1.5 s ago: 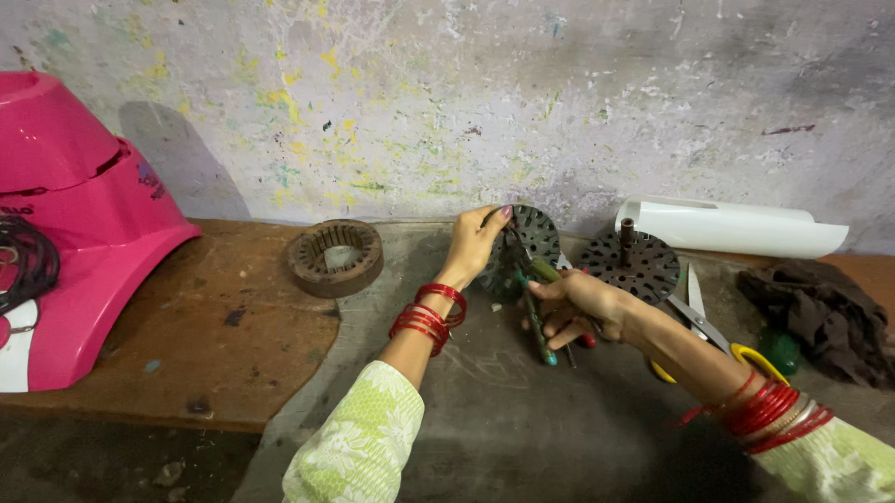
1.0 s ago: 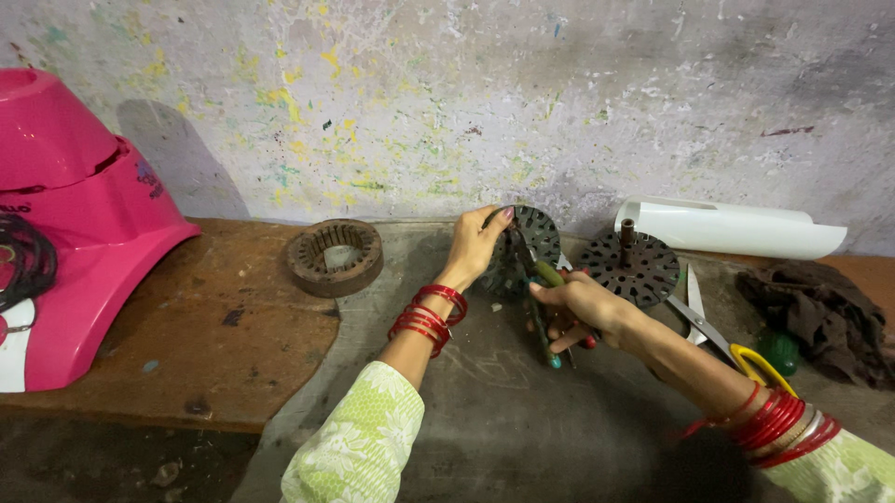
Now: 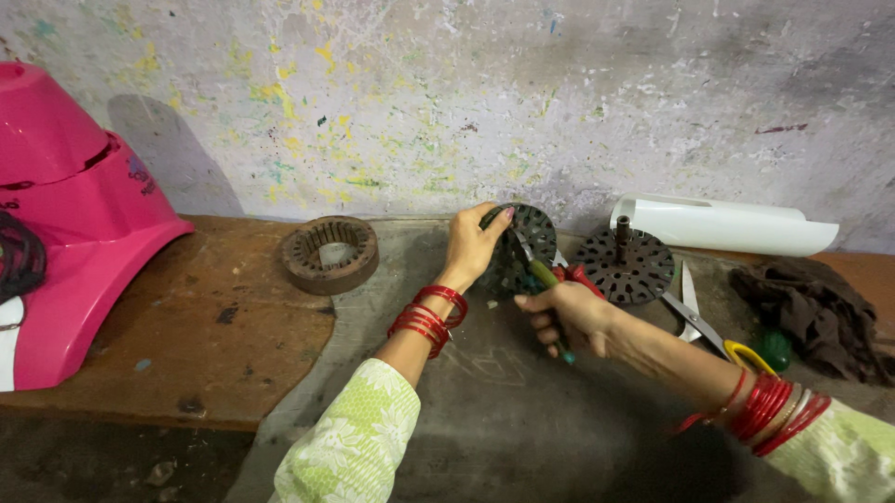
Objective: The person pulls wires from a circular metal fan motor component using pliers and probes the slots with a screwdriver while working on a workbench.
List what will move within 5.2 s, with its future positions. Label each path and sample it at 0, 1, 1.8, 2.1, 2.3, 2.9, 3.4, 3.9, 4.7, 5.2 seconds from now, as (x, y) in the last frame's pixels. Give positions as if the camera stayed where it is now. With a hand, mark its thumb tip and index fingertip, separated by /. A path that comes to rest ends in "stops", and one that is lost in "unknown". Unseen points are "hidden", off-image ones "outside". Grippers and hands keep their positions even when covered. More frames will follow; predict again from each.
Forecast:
green-handled pliers: (543, 282) (598, 252) (572, 287) stops
left hand: (509, 211)/(503, 220) (494, 203)/(488, 203) (501, 233)/(502, 181) (505, 228)/(502, 198) (502, 225)/(504, 194) (497, 223)/(507, 199) (503, 222)/(500, 195) (494, 219)/(500, 197) (492, 218)/(498, 196) (495, 210)/(495, 195)
right hand: (516, 299)/(534, 305) (572, 265)/(598, 256) (526, 211)/(522, 194) (527, 220)/(523, 196) (521, 225)/(524, 195) (509, 226)/(526, 201) (529, 214)/(525, 198) (506, 219)/(527, 200) (525, 208)/(524, 200) (519, 213)/(527, 199)

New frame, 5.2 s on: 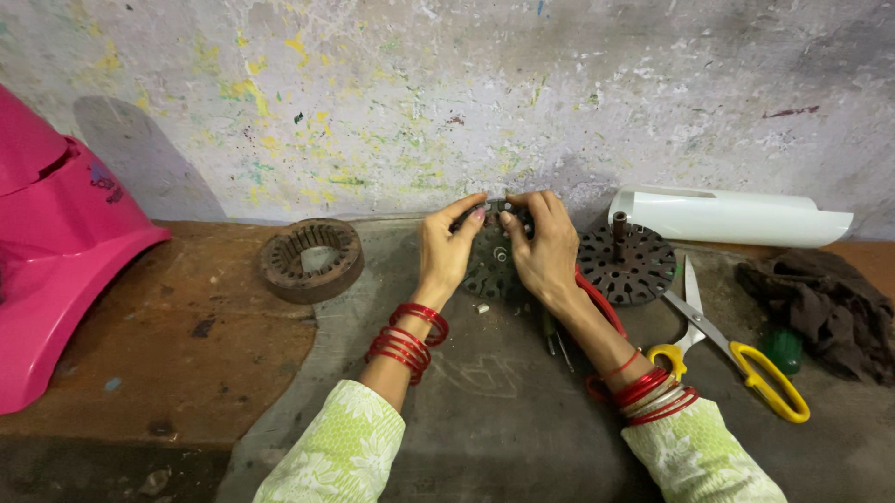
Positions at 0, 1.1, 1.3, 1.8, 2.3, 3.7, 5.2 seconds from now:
green-handled pliers: (548, 321) (548, 321) (548, 321) (548, 321) (548, 321) (544, 278) (524, 293)
left hand: (481, 213)/(481, 196) (491, 216)/(479, 199) (489, 218)/(482, 200) (477, 207)/(476, 187) (478, 210)/(479, 203) (496, 233)/(493, 206) (497, 241)/(492, 212)
right hand: (506, 217)/(514, 201) (521, 210)/(516, 197) (506, 212)/(516, 197) (506, 214)/(517, 199) (555, 237)/(564, 255) (549, 283)/(565, 297) (527, 299)/(546, 304)

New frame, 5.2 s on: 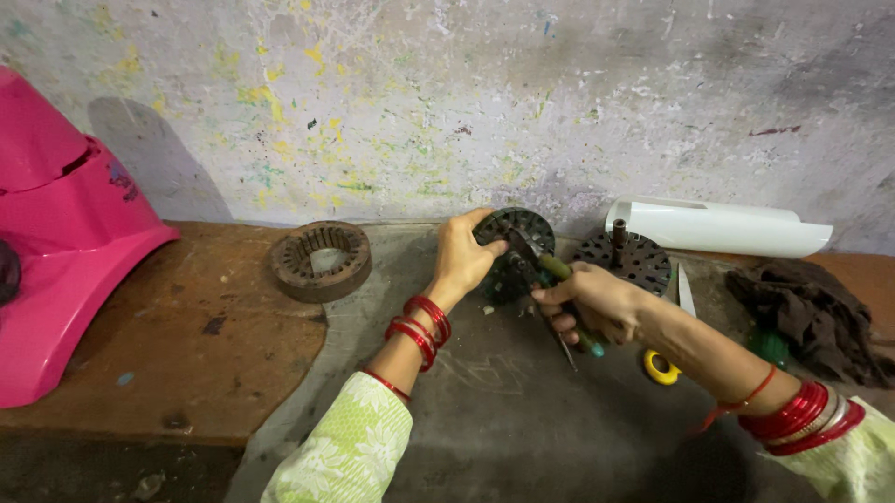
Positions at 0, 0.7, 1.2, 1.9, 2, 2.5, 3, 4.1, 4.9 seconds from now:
green-handled pliers: (551, 275) (555, 297) stops
right hand: (533, 297)/(551, 302) (557, 319)/(532, 315) (540, 296)/(527, 314) (538, 297)/(531, 312) (537, 297)/(530, 312) (537, 296)/(534, 310) (535, 296)/(533, 309) (520, 319)/(528, 316) (532, 318)/(541, 318)

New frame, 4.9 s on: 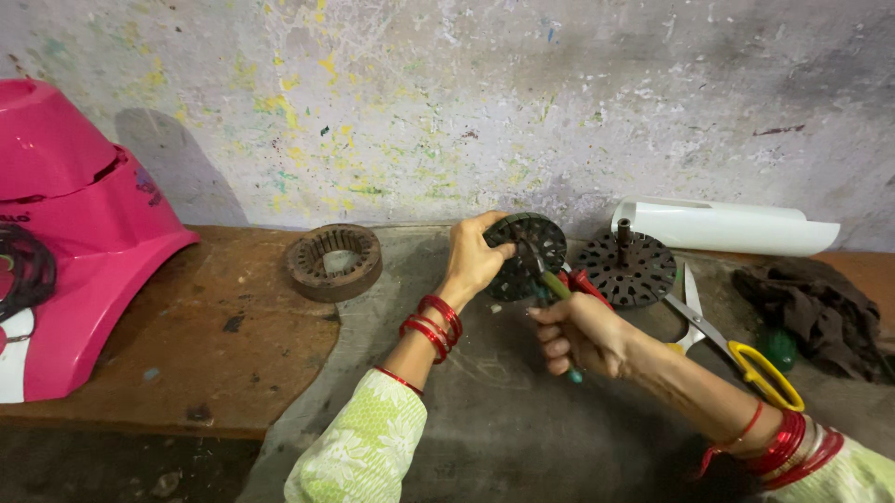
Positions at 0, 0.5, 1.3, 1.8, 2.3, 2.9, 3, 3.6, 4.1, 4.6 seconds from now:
green-handled pliers: (552, 292) (553, 298) (549, 300) (552, 301) (548, 301) (597, 299) (569, 303) (531, 323) stops
right hand: (537, 314)/(545, 315) (546, 331)/(539, 319) (539, 303)/(533, 319) (536, 307)/(540, 319) (522, 321)/(541, 325) (579, 327)/(589, 312) (561, 333)/(581, 300) (534, 209)/(533, 201) (524, 224)/(534, 202) (531, 224)/(534, 202)

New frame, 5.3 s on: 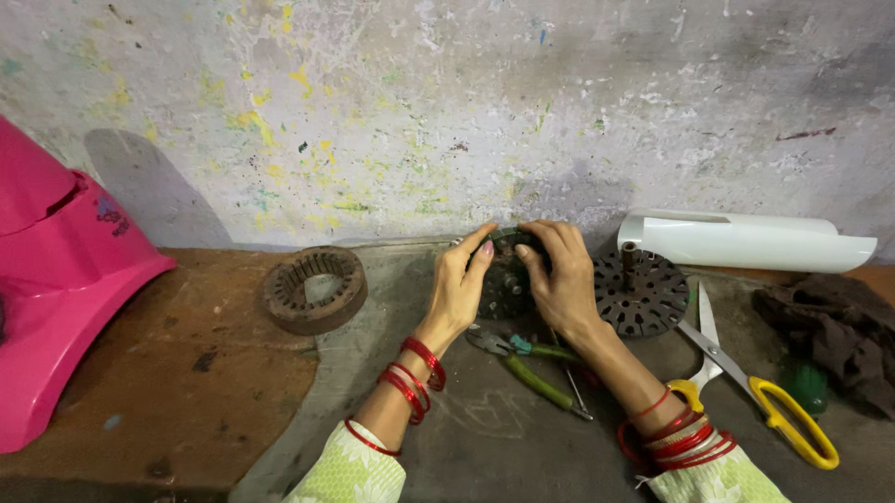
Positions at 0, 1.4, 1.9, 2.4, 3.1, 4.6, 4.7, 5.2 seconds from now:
right hand: (519, 248)/(524, 224) (517, 251)/(524, 224) (514, 253)/(525, 224) (524, 253)/(524, 226) (529, 250)/(524, 227) (521, 386)/(525, 336) (533, 425)/(526, 333) (557, 397)/(545, 342)

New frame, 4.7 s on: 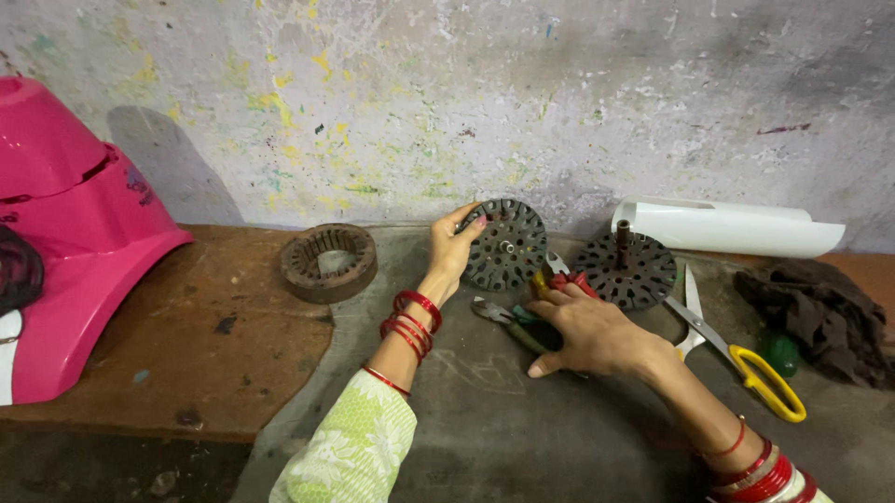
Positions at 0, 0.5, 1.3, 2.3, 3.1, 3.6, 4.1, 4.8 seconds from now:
green-handled pliers: (523, 326) (526, 325) (551, 260) (550, 260) (546, 266) (544, 276) (520, 289) (560, 264)
right hand: (536, 375)/(528, 298) (556, 353)/(545, 306) (550, 272)/(567, 276) (542, 275)/(556, 274) (539, 288)/(557, 291) (533, 280)/(538, 301) (502, 310)/(510, 310) (544, 276)/(562, 284)

